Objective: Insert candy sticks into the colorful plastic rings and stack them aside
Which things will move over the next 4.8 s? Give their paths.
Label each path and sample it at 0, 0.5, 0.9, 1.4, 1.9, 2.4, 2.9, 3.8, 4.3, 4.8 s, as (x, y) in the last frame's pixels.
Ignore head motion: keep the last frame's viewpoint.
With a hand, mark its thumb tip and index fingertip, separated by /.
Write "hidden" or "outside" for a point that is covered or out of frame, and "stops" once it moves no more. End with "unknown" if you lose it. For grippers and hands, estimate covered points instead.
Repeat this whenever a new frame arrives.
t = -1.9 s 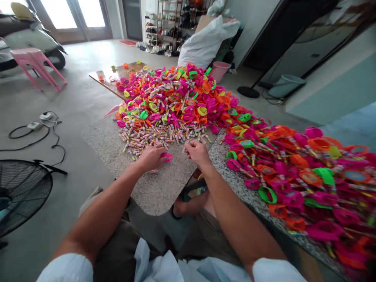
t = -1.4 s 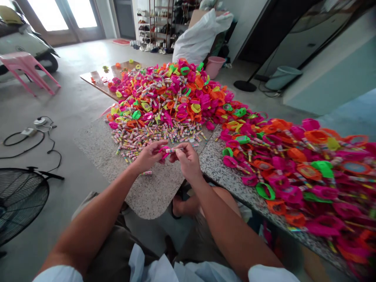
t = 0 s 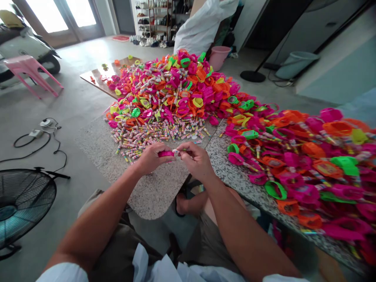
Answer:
pink plastic ring: (166, 154) (166, 158) (166, 159) (281, 110) hidden hidden hidden hidden hidden hidden
wrapped candy stick: (181, 152) (180, 157) (179, 158) (300, 122) hidden hidden hidden hidden hidden hidden
pink plastic ring: hidden hidden hidden hidden hidden (209, 119) (170, 144) (157, 141) (163, 144) (164, 146)
wrapped candy stick: hidden hidden hidden hidden hidden hidden hidden (194, 132) (175, 139) (179, 140)
left hand: (176, 158)/(171, 156) (177, 162)/(175, 158) (178, 162)/(174, 164) (169, 149)/(170, 141) (168, 152)/(170, 149) (162, 148)/(162, 151) (170, 148)/(169, 139) (159, 144)/(155, 140) (169, 146)/(168, 144) (172, 147)/(172, 146)
right hand: (181, 153)/(177, 151) (180, 156)/(176, 157) (182, 157)/(177, 158) (298, 127)/(294, 118) (301, 113)/(293, 114) (208, 121)/(211, 122) (175, 145)/(171, 142) (191, 130)/(193, 132) (174, 137)/(177, 138) (177, 141)/(179, 141)

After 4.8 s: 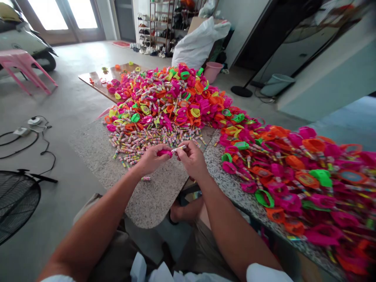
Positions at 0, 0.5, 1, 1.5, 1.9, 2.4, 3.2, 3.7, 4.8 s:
pink plastic ring: (164, 153) (166, 156) (164, 156) (166, 157) (165, 159) (167, 159) (168, 160) (165, 162) (264, 127)
wrapped candy stick: (179, 148) (177, 153) (176, 155) (178, 154) (177, 155) (178, 155) (180, 156) (177, 160) (282, 133)
left hand: (173, 154)/(172, 153) (173, 159)/(175, 157) (174, 161)/(175, 160) (175, 160)/(176, 158) (174, 161)/(175, 158) (174, 162)/(176, 158) (176, 165)/(177, 160) (176, 166)/(175, 165) (175, 159)/(174, 148)
right hand: (177, 149)/(178, 149) (176, 154)/(177, 153) (176, 154)/(177, 154) (176, 154)/(178, 153) (176, 155)/(177, 154) (176, 156)/(177, 154) (178, 155)/(179, 154) (177, 159)/(177, 159) (276, 133)/(269, 131)

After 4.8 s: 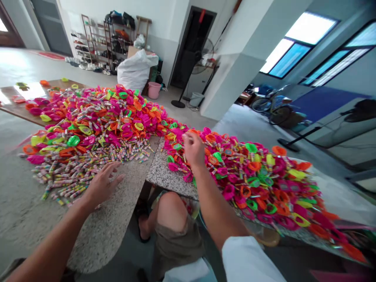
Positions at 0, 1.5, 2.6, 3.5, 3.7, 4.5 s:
orange plastic ring: hidden hidden (114, 173) (107, 179) (108, 177) (112, 179)
left hand: (122, 176)/(121, 165) (108, 178)/(112, 175) (116, 176)/(117, 165) (110, 178)/(111, 179) (114, 177)/(114, 178) (122, 181)/(122, 177)

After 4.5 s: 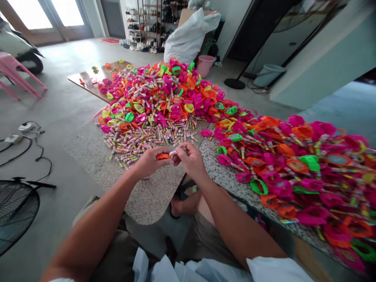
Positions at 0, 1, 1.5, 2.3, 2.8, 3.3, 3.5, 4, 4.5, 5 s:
orange plastic ring: (163, 157) (164, 159) (192, 141) (254, 131) (304, 122) stops
wrapped candy stick: (176, 152) (175, 157) (206, 142) hidden hidden hidden hidden hidden hidden hidden
pink plastic ring: (206, 133) (206, 133) (206, 133) (206, 133) (187, 143) (160, 148) (156, 146) (159, 146) (161, 152) (162, 154)
wrapped candy stick: hidden hidden hidden hidden hidden hidden (189, 142) (174, 142) (171, 148) (172, 150)
left hand: (172, 161)/(171, 157) (174, 163)/(171, 164) (176, 159)/(175, 145) (168, 158)/(171, 155) (170, 156)/(172, 147) (162, 151)/(163, 140) (160, 150)/(158, 140) (164, 148)/(164, 143) (168, 153)/(166, 154) (169, 157)/(164, 154)
right hand: (175, 147)/(177, 151) (174, 155)/(174, 158) (212, 139)/(208, 141) (229, 126)/(228, 126) (194, 139)/(194, 139) (179, 142)/(181, 143) (189, 142)/(192, 141) (175, 142)/(175, 142) (170, 150)/(168, 149) (170, 150)/(168, 149)

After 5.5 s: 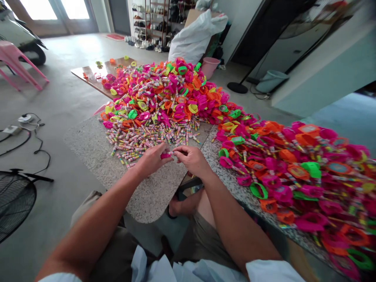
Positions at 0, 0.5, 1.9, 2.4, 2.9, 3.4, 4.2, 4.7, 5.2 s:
yellow plastic ring: (193, 108) (193, 108) (193, 108) (193, 108) (193, 108) (187, 114) (161, 147) (162, 145) (164, 149)
left hand: (173, 158)/(168, 153) (174, 163)/(173, 159) (176, 161)/(177, 156) (174, 158)/(175, 157) (168, 156)/(169, 154) (163, 149)/(166, 145) (166, 149)/(161, 146) (167, 148)/(164, 145) (169, 153)/(166, 149)
right hand: (174, 153)/(171, 154) (177, 157)/(174, 159) outside (214, 139)/(213, 140) (197, 118)/(199, 115) (186, 121)/(186, 122) (173, 151)/(173, 147) (170, 150)/(166, 147) (172, 152)/(167, 149)

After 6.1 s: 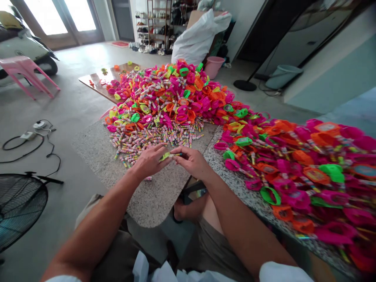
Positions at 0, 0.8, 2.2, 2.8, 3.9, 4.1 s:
yellow plastic ring: (165, 156) (164, 158) outside stops
wrapped candy stick: (175, 155) (175, 155) (359, 171) stops
orange plastic ring: hidden hidden hidden (175, 138) (155, 146) (155, 148)
left hand: (171, 159)/(169, 155) (172, 158)/(168, 156) (168, 162)/(169, 162) (162, 153)/(165, 139) (156, 152)/(160, 139) (160, 144)/(161, 143)

